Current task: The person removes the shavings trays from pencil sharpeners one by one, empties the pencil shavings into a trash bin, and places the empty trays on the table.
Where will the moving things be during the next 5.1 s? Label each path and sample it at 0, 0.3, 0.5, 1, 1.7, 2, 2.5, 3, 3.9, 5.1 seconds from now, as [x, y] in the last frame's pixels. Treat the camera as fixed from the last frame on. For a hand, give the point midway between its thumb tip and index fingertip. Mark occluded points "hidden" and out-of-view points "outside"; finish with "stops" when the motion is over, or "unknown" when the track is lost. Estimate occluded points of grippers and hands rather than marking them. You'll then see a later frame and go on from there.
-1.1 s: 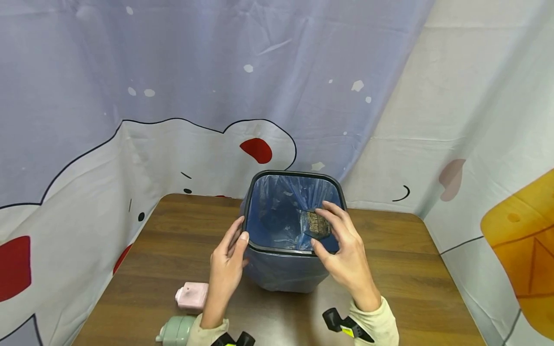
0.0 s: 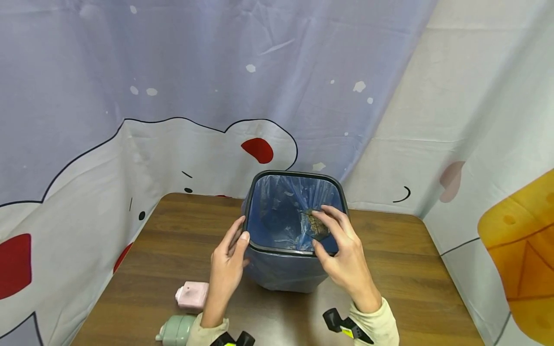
clear gray shavings tray: [317, 225] [316, 225] [315, 224] [313, 223] [312, 220] [312, 221] [312, 222] [309, 224] [310, 227] [310, 234]
right hand: [311, 226] [310, 227] [310, 226] [308, 228] [307, 229] [307, 232] [308, 230] [305, 230] [309, 231] [316, 237]

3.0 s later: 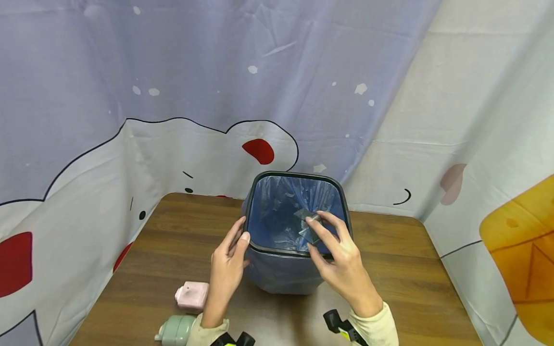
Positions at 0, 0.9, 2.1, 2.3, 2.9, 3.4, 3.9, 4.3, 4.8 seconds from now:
clear gray shavings tray: [310, 225] [310, 228] [310, 235] [311, 238] [310, 248] [311, 261] [316, 272] [316, 282] [314, 287]
right hand: [306, 231] [310, 232] [317, 238] [317, 240] [316, 248] [317, 260] [324, 273] [324, 280] [322, 285]

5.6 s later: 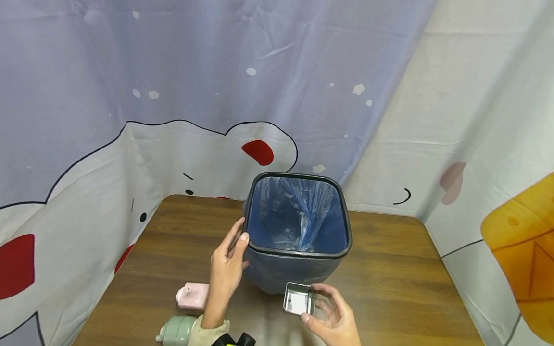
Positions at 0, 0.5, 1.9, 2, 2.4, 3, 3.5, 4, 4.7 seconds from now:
clear gray shavings tray: [299, 299] [295, 303] [283, 319] [283, 319] [282, 321] [280, 323] [275, 326] [268, 331] [250, 334]
right hand: [306, 298] [301, 300] [289, 314] [288, 314] [287, 315] [285, 317] [280, 320] [273, 325] [256, 328]

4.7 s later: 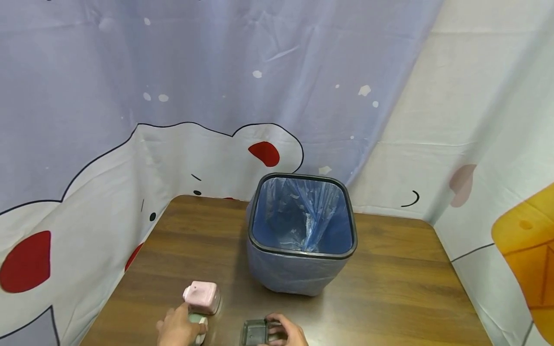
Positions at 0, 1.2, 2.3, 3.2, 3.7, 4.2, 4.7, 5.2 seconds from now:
clear gray shavings tray: [255, 334] [220, 335] stops
left hand: [198, 315] [197, 317] [197, 318] [198, 318] [198, 318] [196, 306] [198, 284] [202, 284]
right hand: [261, 328] [227, 331] [218, 331] [218, 333] [222, 331] [221, 330] [219, 310] [214, 303]

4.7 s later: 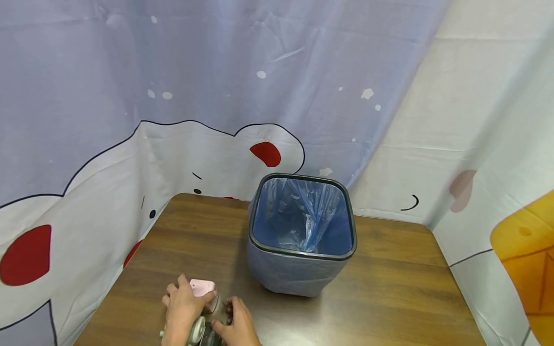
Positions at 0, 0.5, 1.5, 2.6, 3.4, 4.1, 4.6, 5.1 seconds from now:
clear pinkish shavings tray: [215, 303] [215, 303] [217, 299] [217, 301] [217, 302] [222, 302] [235, 302] [241, 306]
right hand: [217, 309] [212, 301] [208, 299] [210, 301] [215, 304] [225, 300] [238, 299] [244, 303]

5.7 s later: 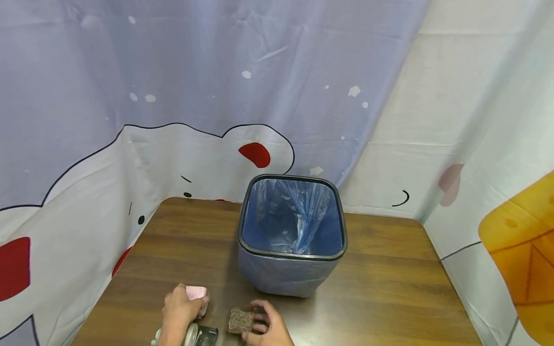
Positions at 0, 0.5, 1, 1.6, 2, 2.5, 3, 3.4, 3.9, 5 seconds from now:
clear pinkish shavings tray: [241, 321] [247, 321] [257, 322] [268, 322] [276, 321] [283, 320] [295, 315] [300, 315] [305, 314] [308, 308]
left hand: [195, 290] [194, 290] [193, 288] [200, 269] [214, 252] [229, 231] [242, 228] stops
right hand: [245, 314] [252, 313] [264, 315] [273, 314] [281, 312] [289, 312] [300, 310] [306, 310] [309, 309] [315, 303]

